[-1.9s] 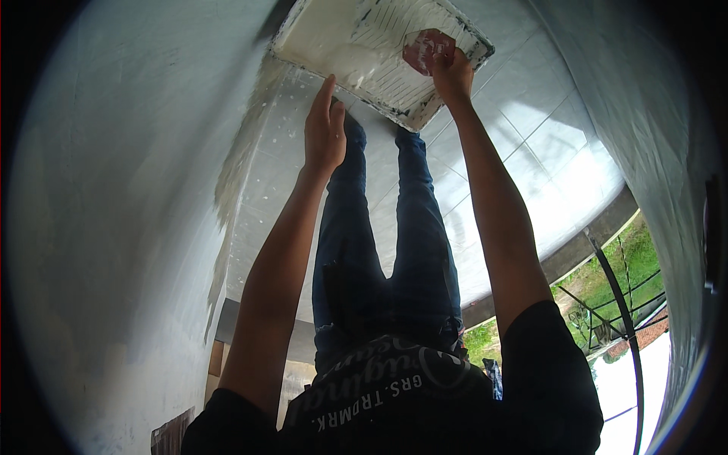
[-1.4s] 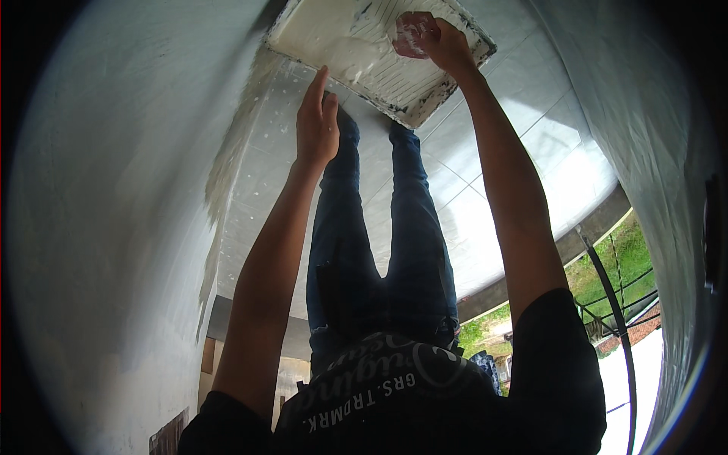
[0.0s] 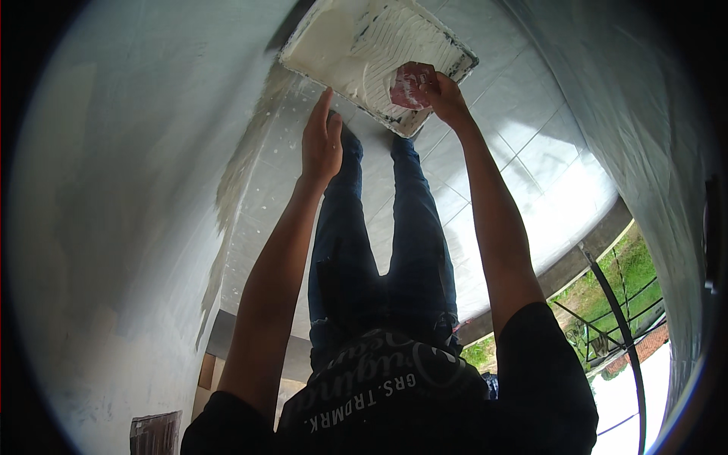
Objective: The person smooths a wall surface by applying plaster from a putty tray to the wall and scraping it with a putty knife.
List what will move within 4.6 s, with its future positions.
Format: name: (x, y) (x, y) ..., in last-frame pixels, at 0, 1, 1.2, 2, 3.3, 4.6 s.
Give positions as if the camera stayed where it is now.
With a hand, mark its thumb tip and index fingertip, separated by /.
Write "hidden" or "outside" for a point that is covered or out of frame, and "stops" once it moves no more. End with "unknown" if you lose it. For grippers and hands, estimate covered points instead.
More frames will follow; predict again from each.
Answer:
red plastic putty knife: (413, 85) (478, 43) (491, 30) hidden hidden hidden
right hand: (418, 85)/(418, 77) (496, 48)/(478, 25) (513, 37)/(491, 8) unknown

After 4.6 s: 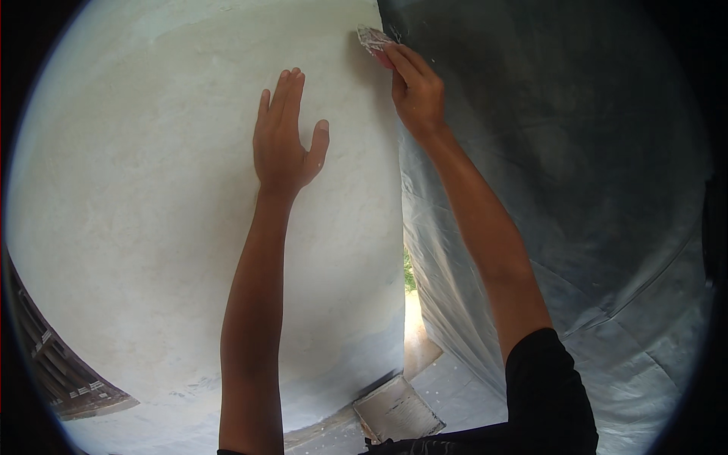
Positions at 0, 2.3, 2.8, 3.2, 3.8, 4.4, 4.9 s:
red plastic putty knife: (378, 45) (376, 65) (378, 35) (393, 86) (374, 50) (394, 42) (370, 95)
left hand: (316, 118)/(303, 75) (324, 85)/(324, 49) (323, 87)/(324, 50) (323, 86)/(320, 54) (322, 87)/(324, 52) (319, 88)/(323, 52) (317, 89)/(318, 55)
right hand: (396, 66)/(387, 46) (385, 93)/(379, 68) (391, 66)/(385, 38) (399, 106)/(393, 91) (392, 74)/(382, 49) (407, 76)/(403, 50) (391, 125)/(385, 97)

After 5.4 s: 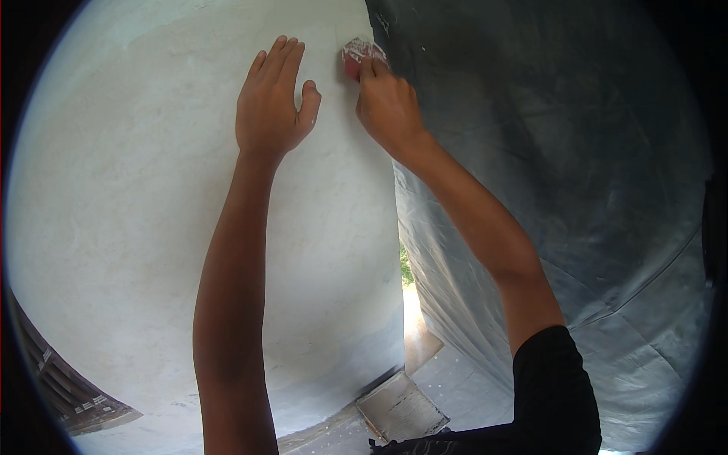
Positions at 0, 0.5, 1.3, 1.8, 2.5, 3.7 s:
red plastic putty knife: (362, 58) (361, 36) (346, 63) (364, 35) (402, 52) (362, 85)
right hand: (370, 90)/(370, 66) (373, 62)/(366, 41) (370, 87)/(355, 58) (385, 59)/(371, 37) (407, 70)/(401, 64) (382, 113)/(371, 82)

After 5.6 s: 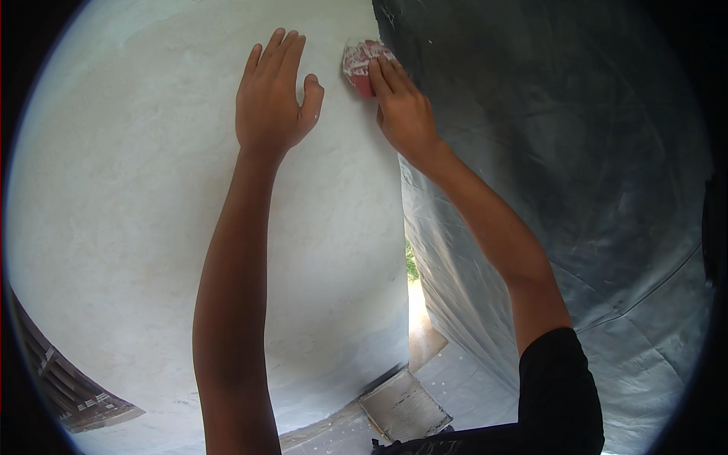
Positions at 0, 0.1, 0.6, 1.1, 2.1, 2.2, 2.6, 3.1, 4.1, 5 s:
red plastic putty knife: (366, 67) (366, 102) (361, 49) (363, 16) (362, 98) (376, 57) (362, 75) (361, 52) (370, 35) (376, 102)
right hand: (388, 96)/(375, 63) (391, 126)/(377, 92) (378, 76)/(371, 45) (386, 48)/(374, 15) (380, 123)/(367, 92) (386, 90)/(377, 60) (374, 102)/(366, 75) (373, 78)/(361, 51) (384, 68)/(372, 38) (385, 126)/(373, 95)

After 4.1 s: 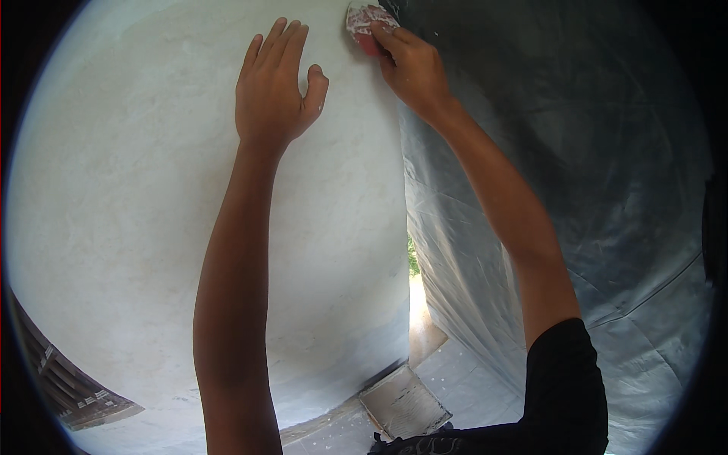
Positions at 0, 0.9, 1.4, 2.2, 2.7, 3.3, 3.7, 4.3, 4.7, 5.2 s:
red plastic putty knife: (370, 27) (376, 96) (356, 72) (366, 78) (370, 94) (365, 73) (368, 79) (471, 254) (453, 345) (426, 390)
left hand: (303, 65)/(304, 26) (307, 66)/(302, 30) (307, 66)/(303, 30) (305, 65)/(302, 28) (307, 64)/(302, 29) (307, 62)/(305, 26) (320, 59)/(311, 25) (372, 255)/(367, 215) (389, 354)/(394, 325) (382, 387)/(392, 366)
right hand: (384, 61)/(372, 31) (385, 120)/(373, 88) (371, 102)/(357, 70) (379, 103)/(369, 71) (383, 118)/(372, 88) (375, 100)/(366, 69) (385, 102)/(379, 84) (471, 269)/(469, 259) (452, 355)/(451, 354) (421, 402)/(423, 403)

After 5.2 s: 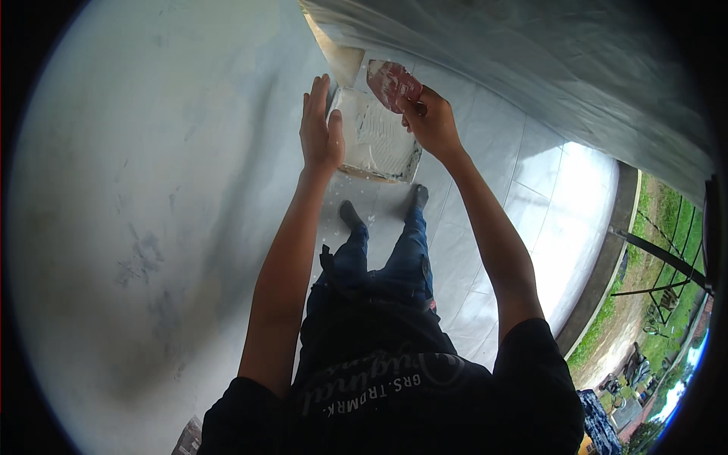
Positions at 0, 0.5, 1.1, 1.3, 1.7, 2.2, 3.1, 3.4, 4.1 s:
red plastic putty knife: (394, 85) (385, 158) (377, 184) (376, 187) (384, 187) (384, 191) (407, 185) (395, 180) (376, 171)
left hand: (333, 112)/(324, 78) (341, 171)/(336, 148) (342, 196)/(339, 181) (341, 199)/(338, 184) (339, 198)/(338, 182) (343, 201)/(342, 185) (344, 209)/(344, 193) stops
right hand: (398, 104)/(401, 105) (391, 167)/(391, 166) (380, 191)/(382, 189) (381, 195)/(382, 193) (386, 195)/(386, 196) (383, 194)/(382, 197) (416, 188)/(413, 186) (404, 179)/(402, 178) (387, 170)/(383, 164)

